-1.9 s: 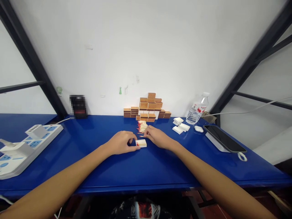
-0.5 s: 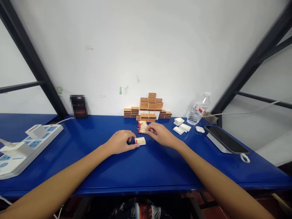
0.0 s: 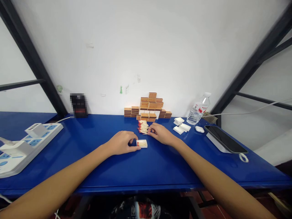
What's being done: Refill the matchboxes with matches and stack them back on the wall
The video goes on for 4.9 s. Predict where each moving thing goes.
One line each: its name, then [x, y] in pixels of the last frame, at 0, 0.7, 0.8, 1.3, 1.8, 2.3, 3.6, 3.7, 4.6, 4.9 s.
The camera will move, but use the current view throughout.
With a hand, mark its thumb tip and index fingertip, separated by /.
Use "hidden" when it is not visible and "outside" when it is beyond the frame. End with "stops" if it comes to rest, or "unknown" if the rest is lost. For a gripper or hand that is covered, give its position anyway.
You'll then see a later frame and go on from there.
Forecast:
red-tipped match: hidden [152, 132] [153, 130] [144, 136] [142, 142] [142, 141] hidden hidden hidden hidden
red-tipped match: hidden hidden hidden hidden hidden hidden [145, 132] [148, 132] [142, 141] hidden
right hand: [149, 134]/[149, 134] [156, 131]/[157, 133] [156, 130]/[158, 132] [147, 136]/[149, 138] [144, 141]/[146, 143] [145, 142]/[146, 143] [148, 132]/[149, 135] [151, 132]/[153, 133] [143, 141]/[146, 143] [146, 133]/[147, 135]

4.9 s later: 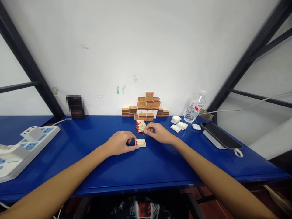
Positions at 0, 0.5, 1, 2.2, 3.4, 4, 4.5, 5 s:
red-tipped match: hidden [142, 132] [145, 128] [140, 139] hidden hidden hidden hidden
red-tipped match: hidden hidden hidden hidden [143, 133] [139, 142] [139, 142] [136, 143]
right hand: [144, 132]/[145, 134] [144, 133]/[146, 135] [148, 129]/[149, 130] [142, 138]/[144, 139] [147, 134]/[147, 135] [146, 130]/[146, 133] [147, 130]/[147, 131] [139, 146]/[140, 142]

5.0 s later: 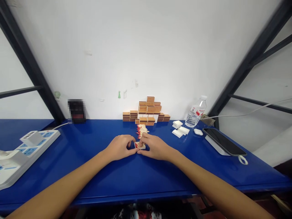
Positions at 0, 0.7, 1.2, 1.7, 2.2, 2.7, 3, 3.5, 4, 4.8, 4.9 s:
red-tipped match: [138, 150] [140, 143] hidden hidden hidden hidden hidden hidden hidden hidden hidden
right hand: [140, 152]/[142, 148] [142, 143]/[144, 143] [145, 142]/[146, 143] [148, 140]/[146, 140] [148, 139]/[149, 140] [142, 142]/[144, 144] [145, 141]/[146, 143] [145, 144]/[146, 144] [145, 146]/[146, 146] [145, 141]/[144, 138] [144, 141]/[144, 139]

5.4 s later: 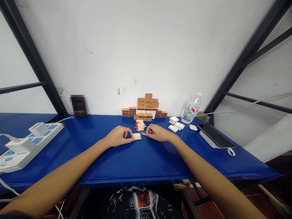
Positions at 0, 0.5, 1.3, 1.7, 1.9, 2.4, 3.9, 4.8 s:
red-tipped match: [143, 134] [143, 135] [137, 137] hidden hidden hidden hidden hidden
right hand: [146, 135]/[147, 135] [147, 134]/[148, 136] [140, 136]/[140, 137] [143, 136]/[144, 136] [143, 136]/[144, 137] [142, 134]/[142, 132] [145, 132]/[147, 133] [141, 136]/[143, 138]

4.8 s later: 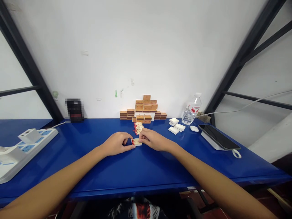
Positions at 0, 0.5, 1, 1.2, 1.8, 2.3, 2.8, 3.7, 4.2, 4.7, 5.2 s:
white matchbox tray with matches: [136, 142] [137, 142] [137, 142] [136, 142] [132, 130] [132, 130] [133, 130] [133, 129] [132, 127] stops
brown matchbox sleeve: [163, 113] [163, 113] [163, 113] [163, 113] [165, 109] [138, 126] [139, 128] [139, 126] [139, 123] stops
left hand: [136, 147]/[134, 142] [135, 147]/[133, 142] [136, 147]/[133, 142] [136, 146]/[133, 142] [131, 135]/[128, 132] [131, 134]/[130, 130] [131, 133]/[131, 128] [132, 133]/[131, 127] [131, 130]/[130, 124] stops
right hand: [140, 140]/[141, 142] [141, 139]/[142, 141] [171, 132]/[173, 131] [165, 118]/[166, 120] [168, 109]/[169, 112] [142, 124]/[146, 129] [143, 126]/[145, 128] [142, 126]/[141, 125] [144, 119]/[140, 115] [138, 127]/[140, 116] [139, 125]/[139, 121]

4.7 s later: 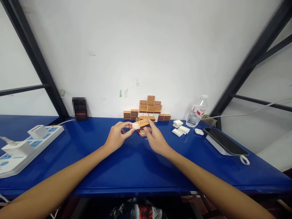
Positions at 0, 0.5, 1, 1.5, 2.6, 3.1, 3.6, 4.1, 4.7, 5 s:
brown matchbox sleeve: [143, 122] [143, 123] [144, 123] [143, 124] [127, 110] stops
empty white matchbox tray: [178, 132] [178, 132] [178, 132] [178, 132] [178, 132] [176, 132] [175, 131] [143, 148] [142, 147] [142, 146]
left hand: [134, 129]/[133, 124] [135, 130]/[134, 126] [134, 129]/[134, 125] [136, 132]/[135, 126] [126, 111]/[124, 109] [126, 111]/[125, 108] [129, 132]/[128, 133] [141, 155]/[140, 143] [140, 151]/[141, 143] [140, 150]/[140, 145]
right hand: [142, 127]/[144, 116] [143, 126]/[144, 122] [145, 125]/[142, 121] [142, 128]/[141, 117] [153, 121]/[153, 127] [157, 119]/[157, 124] [177, 135]/[180, 135] [146, 145]/[147, 147] [146, 133]/[147, 135] [146, 131]/[143, 132]

